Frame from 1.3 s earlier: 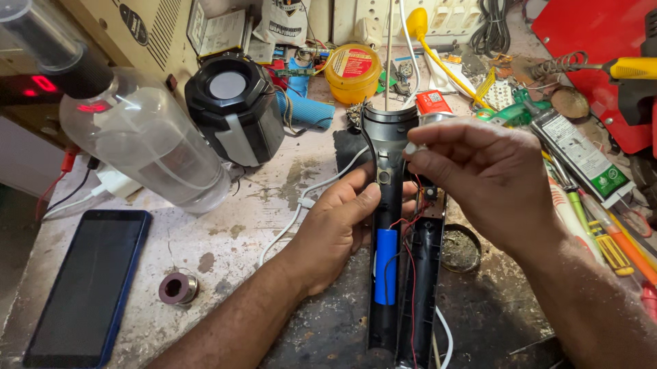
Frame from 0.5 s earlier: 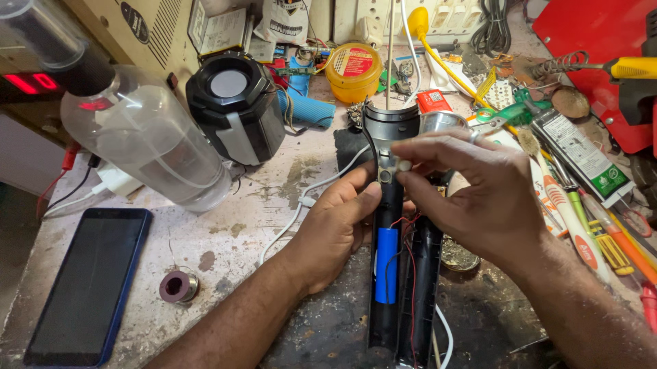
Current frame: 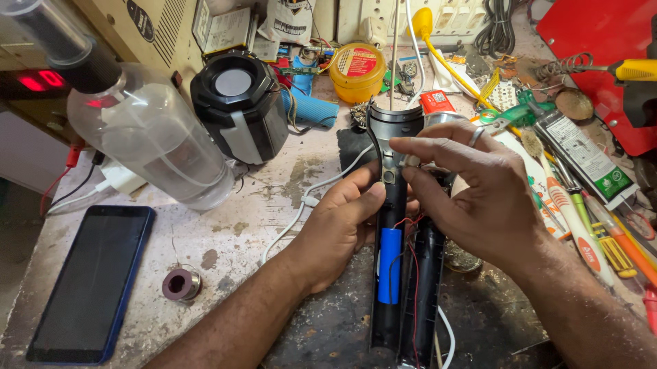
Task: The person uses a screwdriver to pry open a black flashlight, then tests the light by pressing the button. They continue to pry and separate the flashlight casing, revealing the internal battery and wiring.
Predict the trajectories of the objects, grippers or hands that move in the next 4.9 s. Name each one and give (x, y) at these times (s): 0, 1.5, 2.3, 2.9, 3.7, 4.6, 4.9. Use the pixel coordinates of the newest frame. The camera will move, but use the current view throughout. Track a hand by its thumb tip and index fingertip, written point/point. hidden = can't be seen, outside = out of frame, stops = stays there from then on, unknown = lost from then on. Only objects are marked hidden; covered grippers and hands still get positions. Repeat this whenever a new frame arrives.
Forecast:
black flashlight casing half with blue battery: (391, 220) (391, 219) (389, 219) (389, 219) (391, 219) (387, 215) (381, 207)
black flashlight casing half with reflector and circuit board: (429, 242) (429, 242) (429, 242) (429, 242) (429, 242) (430, 226) (426, 216)
small white switch button: (412, 161) hidden (388, 174) (388, 174) (391, 174) (384, 168) (378, 159)
left hand: (383, 182)/(403, 166) (383, 183)/(405, 168) (384, 181)/(406, 167) (377, 183)/(401, 167) (383, 182)/(404, 166) (378, 176)/(397, 159) (371, 171)/(377, 145)
right hand: (408, 173)/(395, 144) (399, 184)/(394, 170) (400, 173)/(407, 154) (418, 165)/(411, 144) (407, 175)/(405, 143) (452, 178)/(460, 119) (456, 178)/(449, 116)

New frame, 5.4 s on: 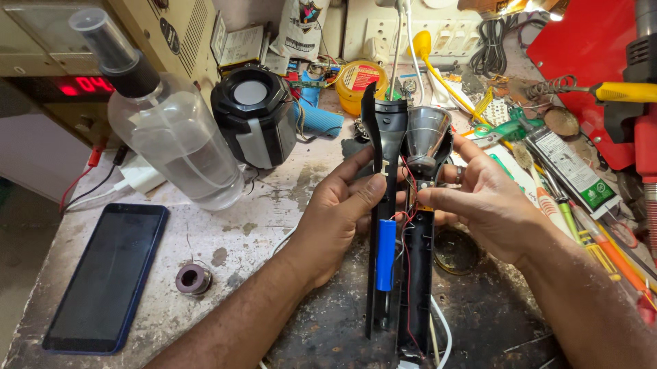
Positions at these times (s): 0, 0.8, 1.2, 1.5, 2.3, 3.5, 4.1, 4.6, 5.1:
black flashlight casing half with blue battery: (384, 211) (389, 212) (390, 214) (390, 214) (385, 213) (370, 226) (364, 220) (366, 217) (367, 215)
black flashlight casing half with reflector and circuit board: (420, 222) (421, 222) (422, 223) (425, 224) (426, 223) (407, 219) (403, 221) stops
small white switch button: (385, 167) (391, 167) (394, 167) (392, 167) (385, 166) (370, 177) (367, 174) (371, 175) hidden
left hand: (382, 178)/(381, 147) (386, 183)/(386, 153) (390, 182)/(393, 153) (391, 182)/(394, 154) (384, 178)/(389, 156) (391, 198)/(381, 171) (397, 206)/(371, 164) (404, 217)/(382, 170) (404, 222)/(375, 162)
right hand: (424, 193)/(426, 135) (414, 193)/(429, 130) (417, 193)/(426, 131) (419, 192)/(424, 121) (437, 166)/(419, 127) (425, 173)/(416, 125) (424, 174)/(422, 125) (424, 174)/(422, 120) (426, 174)/(426, 118)

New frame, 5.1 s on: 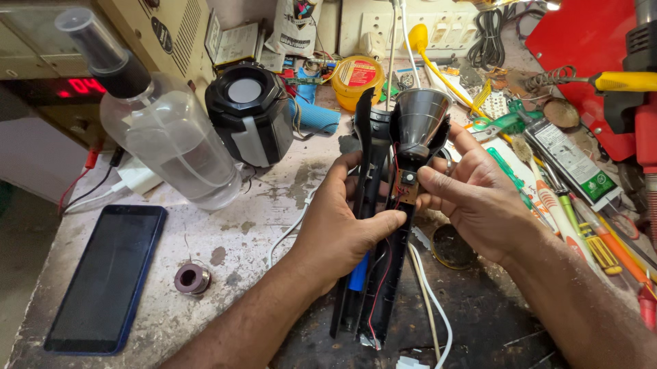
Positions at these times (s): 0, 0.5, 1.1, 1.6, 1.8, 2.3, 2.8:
left hand: (402, 218)/(373, 158) (403, 220)/(370, 161) (403, 226)/(369, 167) (406, 223)/(369, 163) (405, 225)/(370, 164) (409, 224)/(378, 168) (398, 202)/(371, 172)
right hand: (424, 170)/(423, 114) (409, 168)/(452, 106) (405, 171)/(405, 155) (419, 162)/(401, 150) (415, 175)/(403, 159) (421, 168)/(416, 155) (407, 176)/(401, 167)

